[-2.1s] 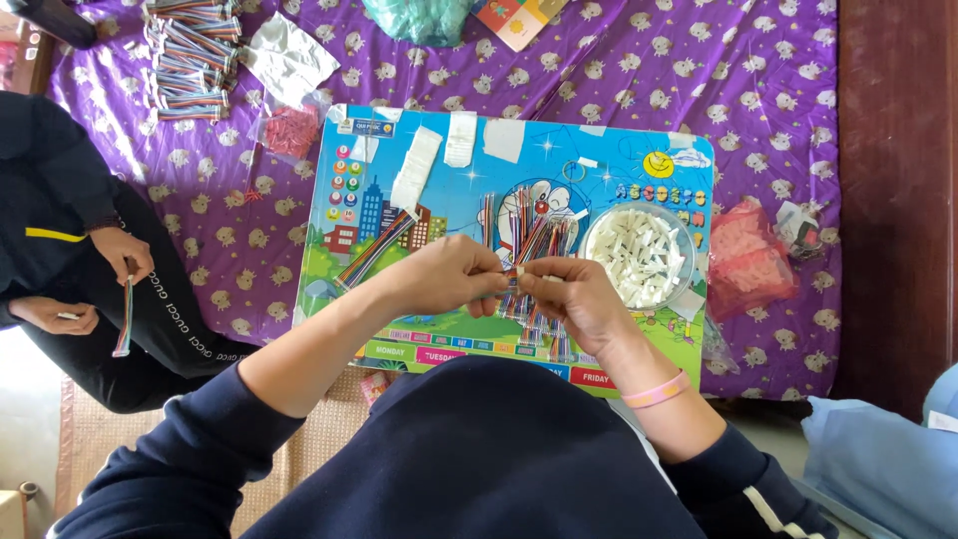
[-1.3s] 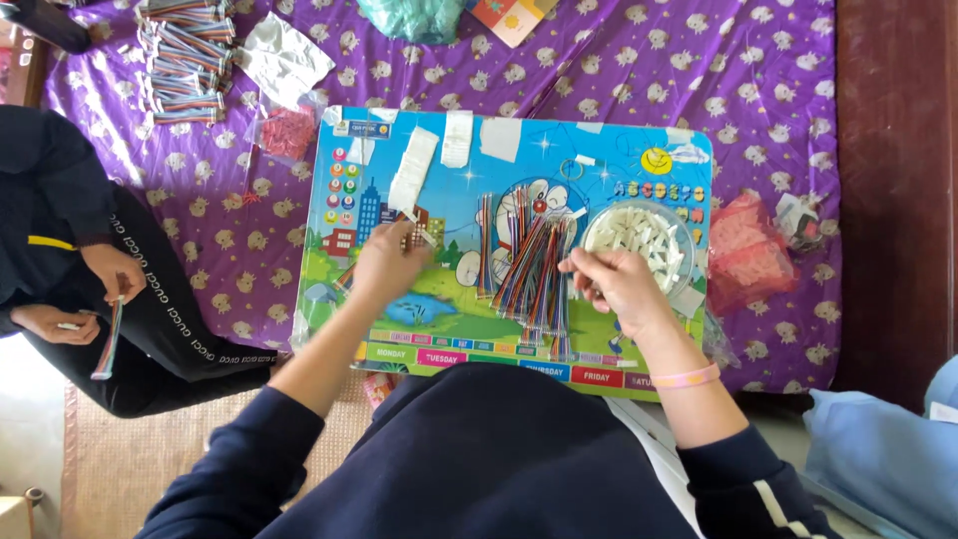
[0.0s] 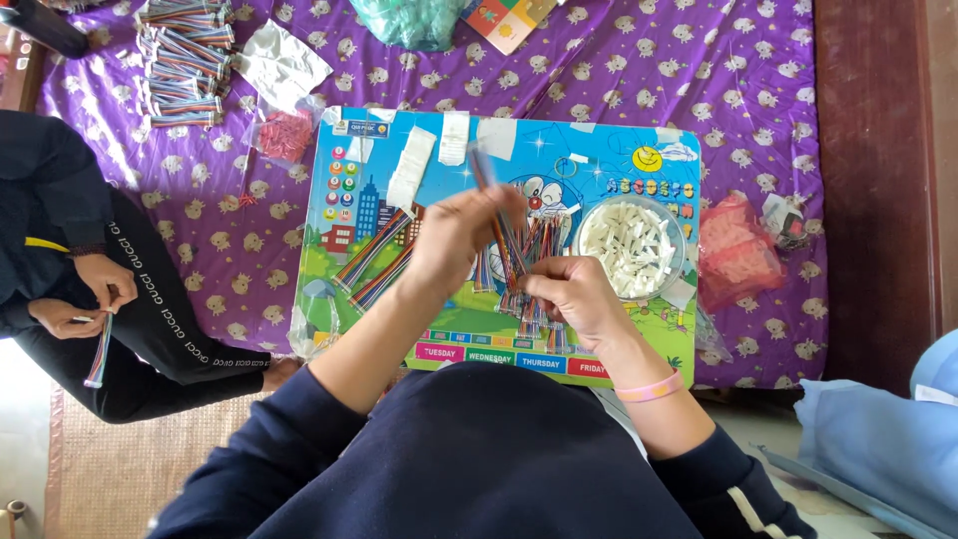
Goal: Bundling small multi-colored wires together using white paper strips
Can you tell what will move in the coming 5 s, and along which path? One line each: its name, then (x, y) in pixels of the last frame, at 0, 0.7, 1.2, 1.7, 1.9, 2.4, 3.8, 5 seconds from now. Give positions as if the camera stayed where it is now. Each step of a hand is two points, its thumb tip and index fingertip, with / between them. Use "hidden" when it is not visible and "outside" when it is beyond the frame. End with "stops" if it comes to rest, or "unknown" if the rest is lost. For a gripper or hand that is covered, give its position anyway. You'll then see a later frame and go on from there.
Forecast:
multicolored wire bundle: (498, 225) (501, 270) (492, 255) (480, 257) (480, 254) (469, 245) (462, 257) (460, 266)
small white connector: hidden (550, 188) (550, 201) (550, 212) (550, 217) (553, 223) (543, 238) (538, 247)
left hand: (507, 187)/(522, 196) (561, 213)/(562, 225) (557, 198)/(560, 208) (543, 223)/(550, 228) (541, 224)/(548, 229) (537, 238)/(537, 239) (530, 251)/(532, 252) (520, 252)/(524, 268)
right hand: (519, 282)/(519, 281) (557, 181)/(558, 200) (568, 173)/(566, 193) (560, 217)/(550, 202) (549, 232)/(541, 215) (563, 224)/(551, 208) (549, 239)/(544, 227) (540, 248)/(537, 240)

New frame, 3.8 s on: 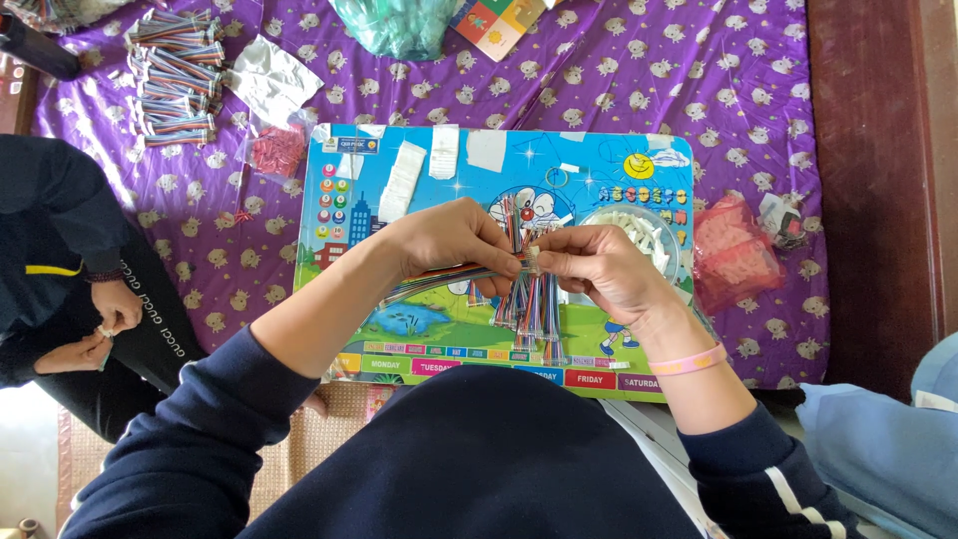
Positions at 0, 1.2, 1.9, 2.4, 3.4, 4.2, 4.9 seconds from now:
multicolored wire bundle: (452, 275) (451, 285) (481, 276) (484, 274) (499, 265) (373, 289) hidden
multicolored wire bundle: (472, 287) (472, 287) (472, 287) (472, 287) (472, 287) (472, 287) (494, 244)
small white connector: (533, 255) (529, 264) (526, 259) (530, 257) (517, 258) (386, 239) hidden
left hand: (516, 274)/(519, 274) (507, 275)/(511, 291) (511, 265)/(521, 277) (512, 259)/(513, 265) (501, 272)/(498, 285) (491, 302)/(456, 287) (491, 268)/(483, 277)
right hand: (536, 260)/(530, 248) (527, 269)/(524, 261) (523, 263)/(523, 255) (529, 266)/(528, 256) (518, 264)/(516, 255) (543, 251)/(533, 253) (495, 293)/(490, 302)

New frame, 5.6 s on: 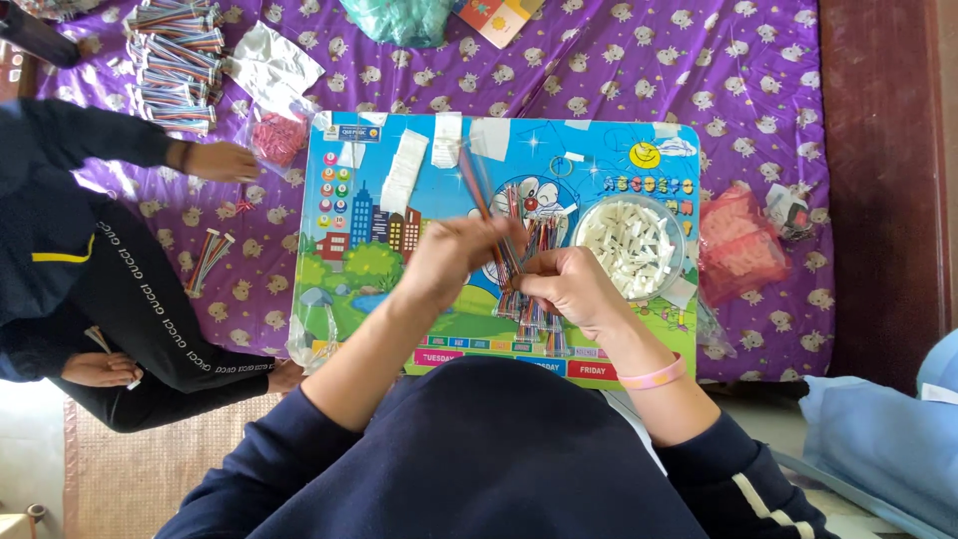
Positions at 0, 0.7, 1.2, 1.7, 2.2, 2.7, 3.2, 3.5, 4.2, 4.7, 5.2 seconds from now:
multicolored wire bundle: (488, 214) (495, 291) (485, 284) (479, 289) (477, 291) (463, 294) (452, 288) (450, 312) (450, 316) (449, 317) (434, 305)
small white connector: hidden hidden hidden hidden hidden hidden (539, 257) (536, 263) (531, 275) (528, 284) (529, 285)
left hand: (510, 216)/(520, 222) (538, 221)/(537, 233) (532, 236)/(529, 243) (535, 243)/(529, 250) (525, 237)/(519, 246) (524, 243)/(520, 252) (508, 231)/(512, 243) (515, 281)/(518, 286) (513, 300)/(518, 305) (511, 300)/(519, 303) (502, 303)/(503, 310)
right hand: (509, 283)/(515, 286) (537, 218)/(530, 229) (535, 191)/(536, 235) (529, 204)/(525, 231) (540, 201)/(544, 258) (524, 211)/(516, 249) (537, 238)/(517, 213) (523, 259)/(510, 236) (520, 298)/(507, 291) (532, 275)/(528, 270) (537, 288)/(521, 270)

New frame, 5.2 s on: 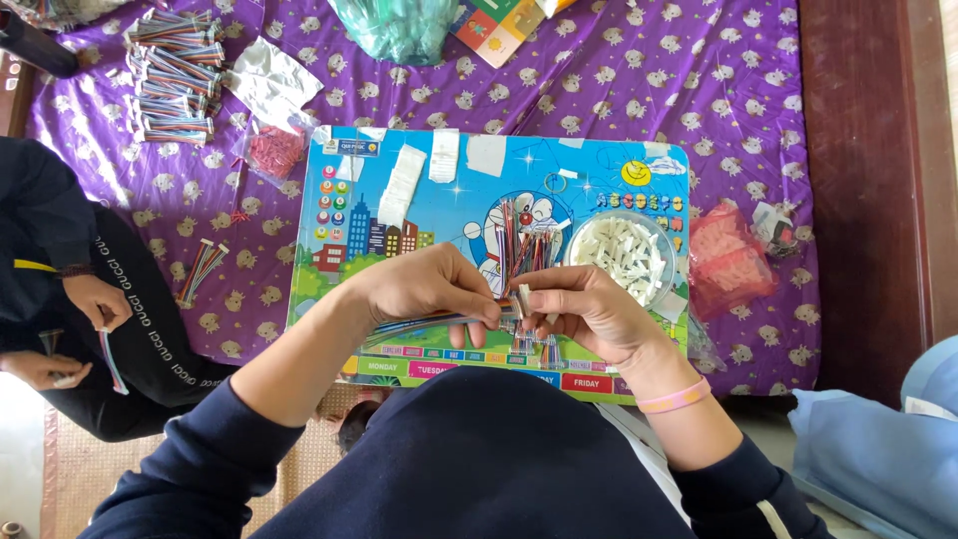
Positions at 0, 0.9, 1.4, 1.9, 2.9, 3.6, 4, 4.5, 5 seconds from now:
small white connector: (524, 299) (524, 293) (525, 290) (527, 272) (525, 290) (528, 292) (526, 293) (524, 302) (522, 290)
left hand: (497, 317)/(499, 324) (503, 304)/(501, 311) (502, 309)/(498, 315) (505, 289)/(503, 296) (508, 300)/(514, 306) (509, 304)/(507, 311) (505, 308)/(506, 315) stops
right hand: (532, 303)/(516, 285) (532, 297)/(516, 277) (532, 296)/(514, 275) (542, 275)/(524, 255) (523, 295)/(511, 267) (541, 295)/(526, 282) (540, 297)/(524, 282) (535, 302)/(523, 291) (526, 296)/(521, 290)

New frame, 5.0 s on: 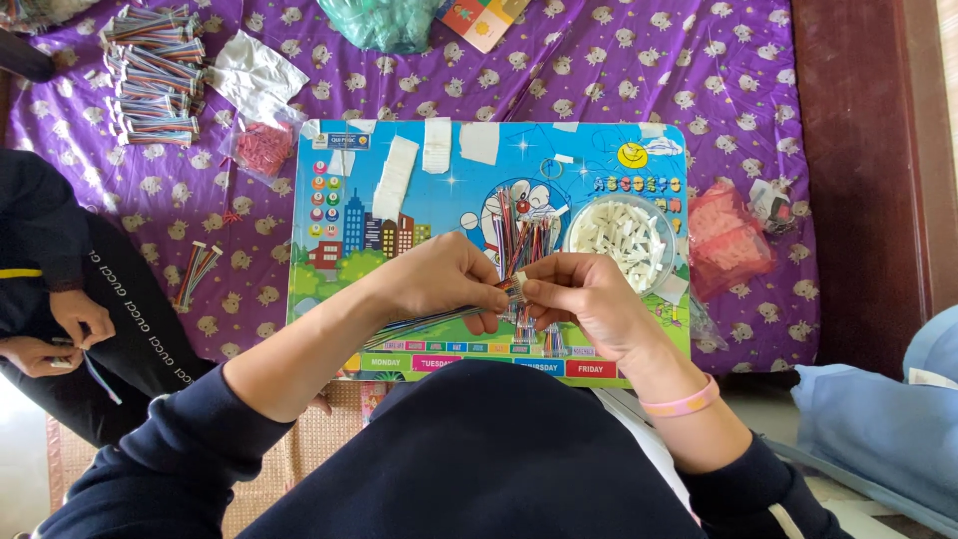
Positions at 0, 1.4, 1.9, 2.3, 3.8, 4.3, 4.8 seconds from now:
multicolored wire bundle: (431, 319) (520, 275) (414, 261) (384, 272) stops
multicolored wire bundle: hidden hidden hidden hidden (486, 224) (479, 226) (484, 306)
small white connector: (521, 281) (532, 275) (442, 242) (406, 231) stops
left hand: (504, 303)/(502, 314) (502, 289)/(494, 311) (444, 262)/(442, 265) (506, 310)/(495, 311) (464, 166)/(480, 167) (463, 161)/(482, 159) (535, 264)/(535, 277)
right hand: (525, 288)/(520, 282) (522, 286)/(520, 278) (536, 281)/(531, 286) (530, 319)/(538, 335) (520, 291)/(518, 303) (503, 305)/(496, 314) (531, 225)/(520, 230)

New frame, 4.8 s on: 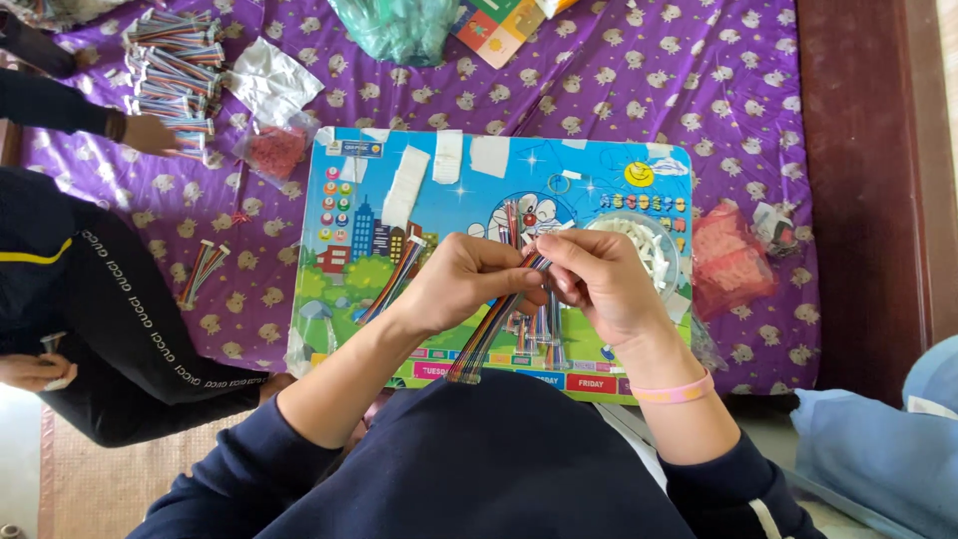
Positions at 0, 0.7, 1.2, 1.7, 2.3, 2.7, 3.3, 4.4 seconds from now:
multicolored wire bundle: (493, 317) (488, 306) (462, 304) (453, 321) (440, 317) (443, 310) (441, 316) (430, 325)
small white connector: (530, 240) (528, 244) (527, 247) (530, 285) (537, 287) (537, 288) (534, 285) (531, 294)
left hand: (544, 278)/(544, 291) (540, 267)/(539, 285) (524, 263)/(528, 272) (517, 300)/(522, 310) (510, 311)/(513, 318) (515, 303)/(515, 310) (508, 309)/(511, 316) (512, 311)/(514, 324)
right hand: (542, 239)/(531, 244) (540, 234)/(527, 243) (555, 268)/(531, 217) (541, 282)/(528, 274) (548, 288)/(534, 282) (548, 289)/(534, 282) (540, 295)/(530, 288) (535, 302)/(530, 294)

